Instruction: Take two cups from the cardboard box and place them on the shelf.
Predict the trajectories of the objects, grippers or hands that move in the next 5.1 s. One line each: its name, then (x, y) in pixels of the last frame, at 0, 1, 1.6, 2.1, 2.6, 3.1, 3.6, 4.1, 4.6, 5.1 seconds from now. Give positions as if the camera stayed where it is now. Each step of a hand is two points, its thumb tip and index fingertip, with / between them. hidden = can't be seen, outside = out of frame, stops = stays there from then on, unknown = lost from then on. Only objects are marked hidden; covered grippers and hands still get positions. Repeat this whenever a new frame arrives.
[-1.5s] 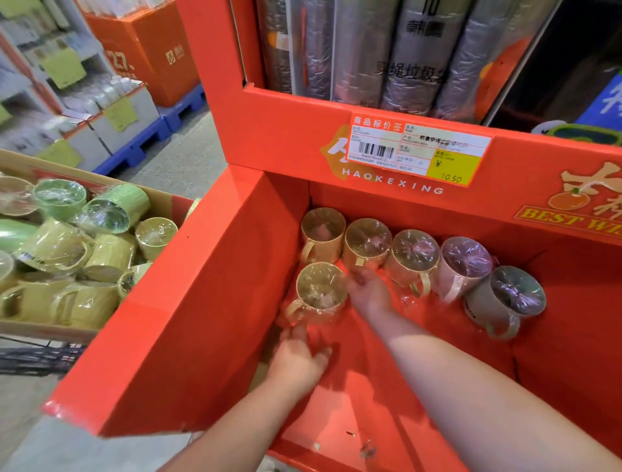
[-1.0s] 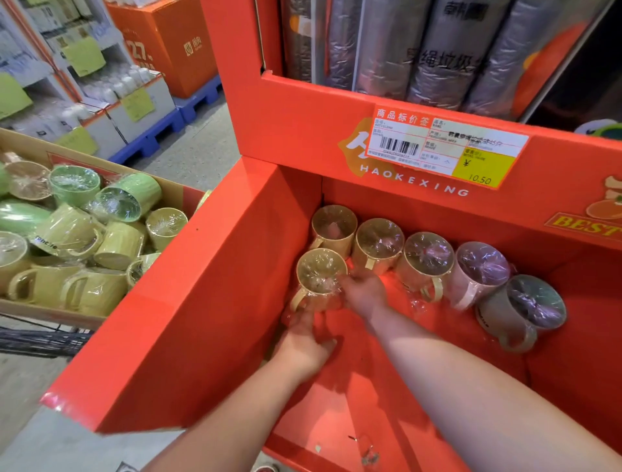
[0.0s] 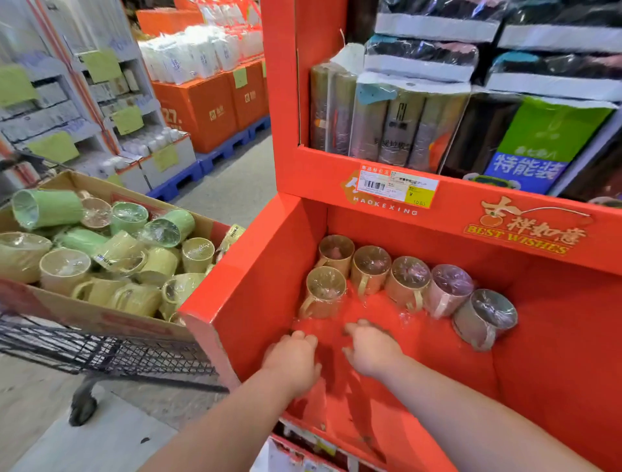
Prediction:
yellow-green wrapped mug: (18, 257) (18, 257) (18, 257) (18, 257) (18, 257) (18, 257) (21, 251) (5, 245) (17, 230) (32, 233)
mint green wrapped mug: (47, 208) (47, 208) (47, 208) (47, 208) (47, 208) (47, 208) (47, 208) (49, 212) (103, 210) (87, 217)
left hand: (318, 358)/(308, 342) outside outside (33, 325)/(33, 317) (37, 261)/(46, 246) (12, 245)/(11, 238) outside/(13, 221) outside outside/(8, 201) (13, 216)/(25, 203)
right hand: (343, 345)/(345, 330) outside (20, 426)/(33, 409) (88, 297)/(98, 289) (104, 266)/(114, 262) (72, 240)/(82, 234) (76, 222)/(82, 211) (35, 209)/(60, 187) (102, 192)/(108, 190) (59, 221)/(105, 200)

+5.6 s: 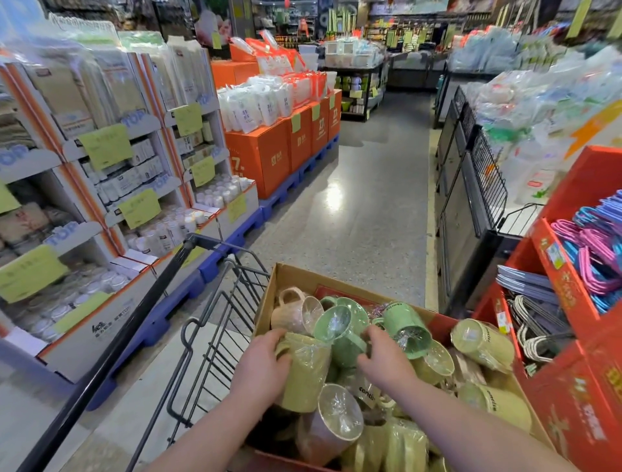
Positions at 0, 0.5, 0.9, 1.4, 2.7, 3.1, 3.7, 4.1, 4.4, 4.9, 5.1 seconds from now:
yellow-green wrapped mug: (303, 372) (336, 367) (412, 384) outside outside outside outside outside outside outside outside
mint green wrapped mug: (340, 333) (388, 333) (470, 379) outside hidden outside outside outside outside outside outside
left hand: (290, 345)/(283, 319) (334, 336)/(322, 330) (404, 348)/(388, 342) outside outside outside outside outside outside outside outside
right hand: (361, 352)/(361, 330) (416, 341)/(417, 338) (510, 400)/(510, 390) outside unknown

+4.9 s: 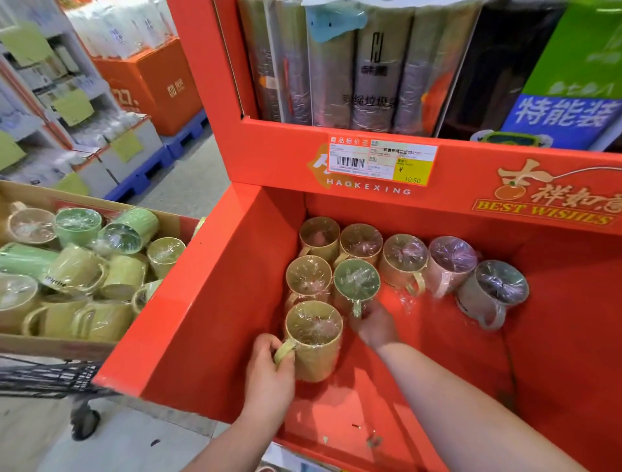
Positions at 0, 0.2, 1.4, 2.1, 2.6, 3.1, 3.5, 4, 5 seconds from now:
yellow-green wrapped mug: (313, 340) (322, 340) (401, 308) (403, 299) (405, 301) (405, 301) (405, 301) (405, 301) hidden
left hand: (285, 351)/(282, 353) (295, 350)/(292, 353) (385, 321)/(372, 305) (391, 330)/(376, 301) (368, 359)/(355, 331) (295, 458)/(294, 413) outside outside outside
right hand: (347, 320)/(353, 306) (356, 320)/(358, 317) (422, 304)/(421, 294) (420, 294)/(423, 287) (403, 342)/(402, 313) (339, 430)/(334, 392) outside outside (50, 357)/(61, 343)

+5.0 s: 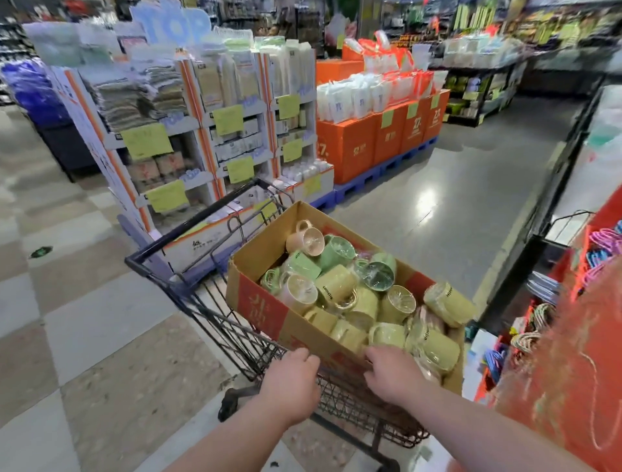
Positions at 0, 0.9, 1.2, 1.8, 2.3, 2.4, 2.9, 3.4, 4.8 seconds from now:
yellow-green wrapped mug: (435, 347) (435, 347) (435, 347) (435, 347) (435, 347) (435, 340) (424, 328) (409, 324) (376, 324)
yellow-green wrapped mug: (449, 304) (449, 304) (449, 304) (449, 304) (449, 304) (449, 304) (447, 302) (447, 307) (432, 354)
left hand: (318, 380)/(313, 362) (333, 312)/(343, 302) (346, 320)/(356, 310) (419, 340)/(424, 338) (432, 363)/(440, 352) (429, 348)/(437, 347) (408, 310)/(410, 313) (392, 303)/(387, 304) (354, 306)/(348, 306)
right hand: (367, 368)/(364, 357) (400, 354)/(406, 349) (412, 357)/(417, 348) (459, 350)/(460, 350) (470, 346)/(466, 344) (469, 345)/(466, 343) (455, 318)/(456, 325) (449, 322)/(452, 327) (427, 375)/(437, 372)

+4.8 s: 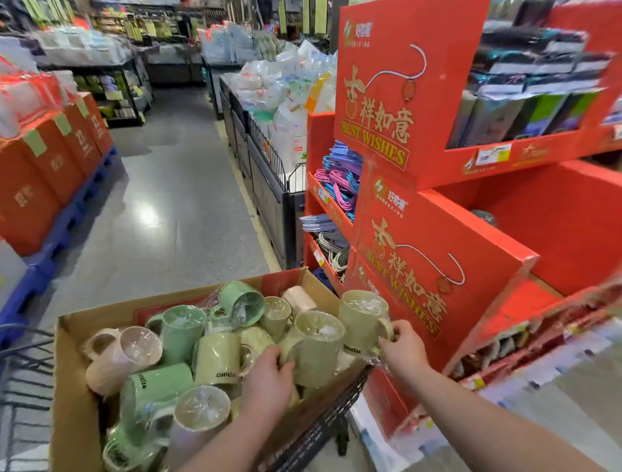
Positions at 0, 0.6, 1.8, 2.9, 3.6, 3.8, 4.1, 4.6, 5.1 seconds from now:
yellow-green wrapped mug: (315, 347) (452, 380) (612, 325) (485, 267) (480, 269) (480, 270) (484, 269) (474, 266) (449, 279)
yellow-green wrapped mug: (363, 322) (509, 369) outside (496, 245) (471, 244) (470, 244) (471, 244) (475, 242) (475, 242)
left hand: (290, 355)/(285, 362) (423, 382)/(427, 391) (584, 327)/(594, 332) (479, 278)/(483, 282) (479, 282)/(485, 284) (478, 284)/(482, 286) (481, 283)/(484, 285) (472, 284)/(478, 283) (476, 298)/(456, 293)
right hand: (381, 339)/(383, 330) (534, 399)/(532, 390) outside (508, 251)/(509, 251) (484, 250)/(481, 247) (481, 252)/(480, 248) (487, 259)/(482, 255) (485, 254)/(474, 260) (452, 283)/(438, 273)

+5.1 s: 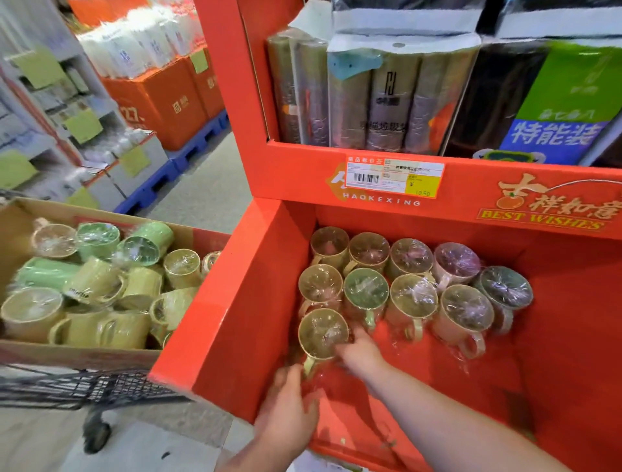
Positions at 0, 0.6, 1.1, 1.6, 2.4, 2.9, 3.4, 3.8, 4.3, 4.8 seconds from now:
yellow-green wrapped mug: (323, 339) (311, 333) (315, 338) (315, 338) (315, 338) (315, 338) hidden hidden hidden hidden
left hand: (320, 385)/(308, 361) (324, 417)/(310, 412) (322, 412)/(314, 402) (329, 426)/(321, 408) outside outside outside outside (20, 345)/(23, 342) (8, 297)/(33, 276)
right hand: (328, 345)/(335, 324) (313, 343)/(314, 329) (333, 350)/(352, 331) (358, 410)/(357, 384) outside outside outside (59, 385)/(65, 375) (85, 327)/(98, 319) (67, 313)/(85, 302)

